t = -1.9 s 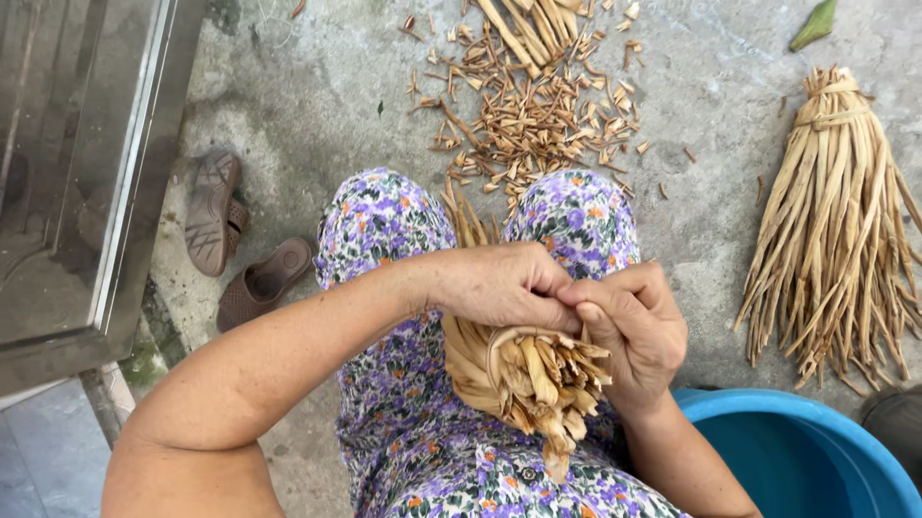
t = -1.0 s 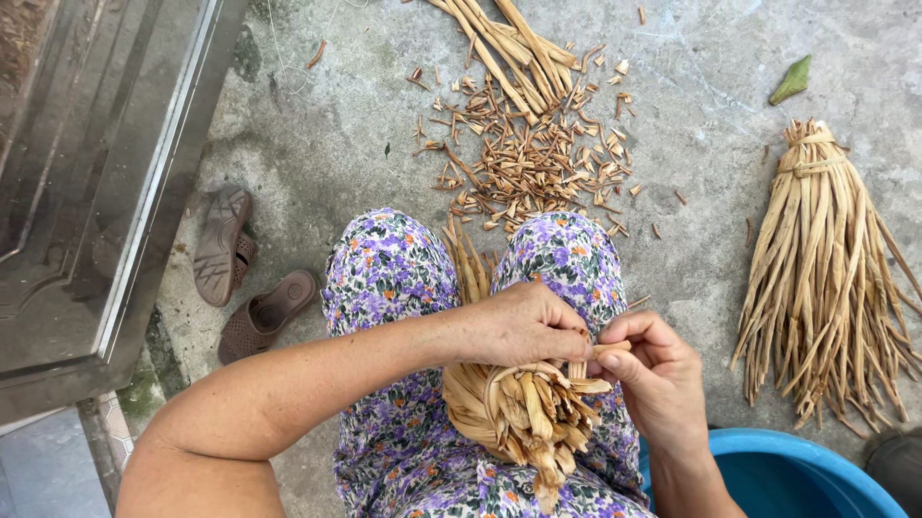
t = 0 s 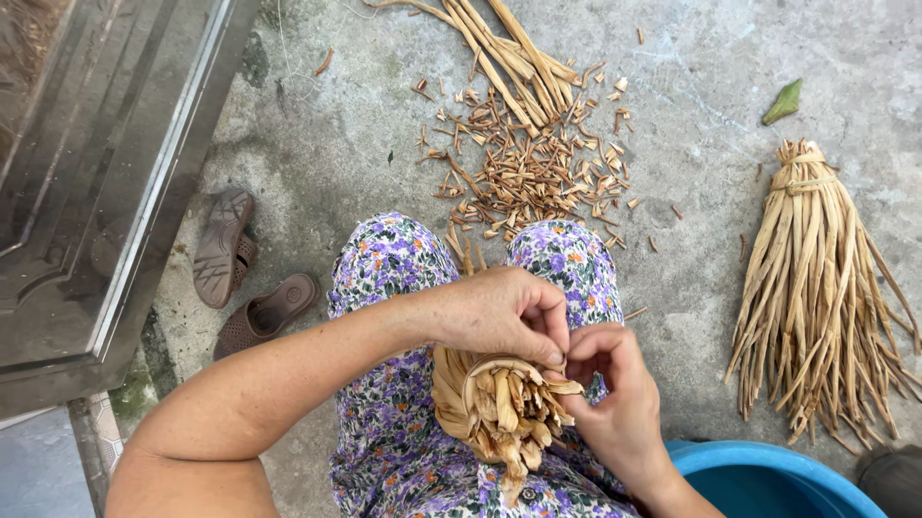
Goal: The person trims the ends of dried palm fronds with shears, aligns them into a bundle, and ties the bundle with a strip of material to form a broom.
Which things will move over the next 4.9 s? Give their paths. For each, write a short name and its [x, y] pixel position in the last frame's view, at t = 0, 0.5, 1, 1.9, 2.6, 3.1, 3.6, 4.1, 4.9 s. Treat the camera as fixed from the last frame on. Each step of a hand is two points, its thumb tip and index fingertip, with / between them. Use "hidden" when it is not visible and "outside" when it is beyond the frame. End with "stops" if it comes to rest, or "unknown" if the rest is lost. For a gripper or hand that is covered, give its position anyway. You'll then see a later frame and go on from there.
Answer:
tied bundle of dried fronds: [494, 396] [495, 397] [491, 398] [484, 404] [486, 399] [473, 375] [542, 188] [504, 119] [512, 117]
left hand: [555, 355]/[553, 347] [547, 374]/[541, 355] [557, 359]/[567, 345] [527, 362]/[531, 351] [487, 335]/[477, 326] [446, 443]/[470, 309] [484, 302]/[474, 121] [454, 61]/outside [457, 42]/[451, 6]
right hand: [557, 375]/[573, 350] [560, 369]/[556, 348] [555, 356]/[548, 348] [550, 409]/[564, 398] [551, 450]/[565, 431] [467, 462]/[499, 327] [593, 239]/[608, 110] [494, 187]/[542, 69] [600, 58]/[557, 59]

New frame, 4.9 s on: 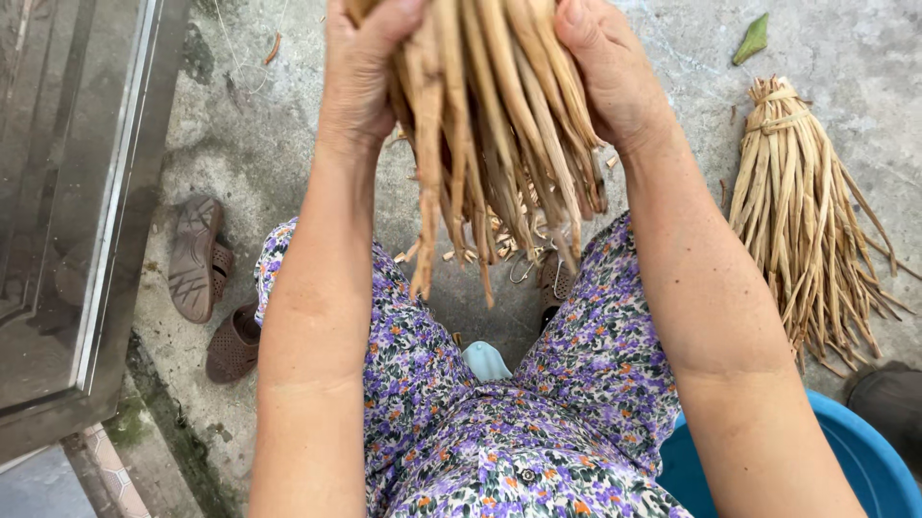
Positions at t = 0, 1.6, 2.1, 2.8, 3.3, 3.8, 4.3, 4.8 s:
tied bundle of dried fronds: [483, 86] [245, 62] [219, 75] [182, 93] [167, 46] [147, 45] [175, 26] [174, 19]
metal shears: [539, 266] [539, 266] [539, 266] [539, 266] [596, 243] [660, 218] [734, 188] [562, 279]
left hand: [414, 10]/outside [69, 3]/outside unknown
right hand: [569, 10]/[522, 17] [599, 274]/[604, 266] [585, 265]/[586, 254] [518, 302]/[519, 294] [529, 308]/[526, 292] [541, 304]/[534, 279] [679, 238]/[678, 191] [563, 318]/[555, 239]

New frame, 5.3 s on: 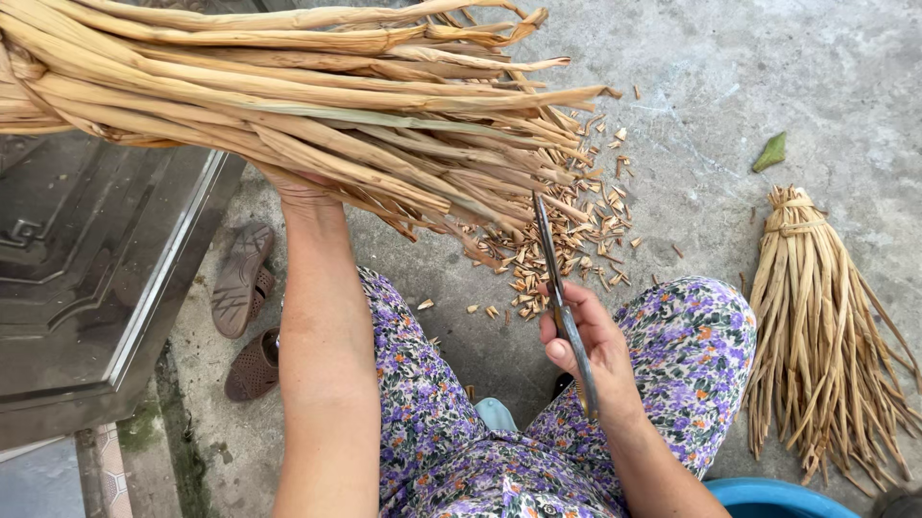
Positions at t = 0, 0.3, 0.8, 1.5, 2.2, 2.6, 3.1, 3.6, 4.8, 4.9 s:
tied bundle of dried fronds: [288, 98] hidden hidden hidden hidden hidden [364, 107] [365, 113] [360, 127] [361, 121]
metal shears: [559, 299] [602, 286] [621, 274] [608, 272] [590, 254] [613, 252] [606, 248] [601, 246] [586, 243] [586, 245]
right hand: [550, 344]/[551, 286] [587, 339]/[582, 280] [615, 306]/[599, 267] [605, 298]/[591, 262] [587, 272]/[578, 251] [608, 267]/[592, 262] [604, 265]/[589, 245] [594, 260]/[581, 252] [570, 262]/[571, 242] [568, 262]/[571, 242]

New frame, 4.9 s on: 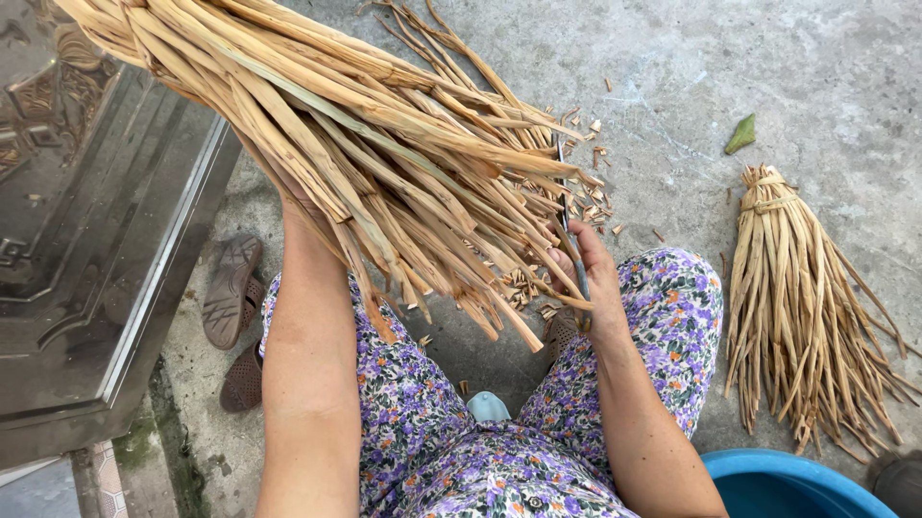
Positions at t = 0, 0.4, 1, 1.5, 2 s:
tied bundle of dried fronds: [339, 127] [344, 129] [398, 113] [435, 126] hidden
metal shears: [568, 233] [570, 238] [663, 123] [514, 192] hidden
left hand: [249, 108]/[286, 76] [241, 111]/[282, 81] [362, 134]/[343, 99] [421, 175]/[366, 90] [435, 160]/[426, 119]
right hand: [550, 249]/[552, 230] [552, 256]/[555, 233] [601, 194]/[639, 126] [461, 182]/[471, 124] unknown

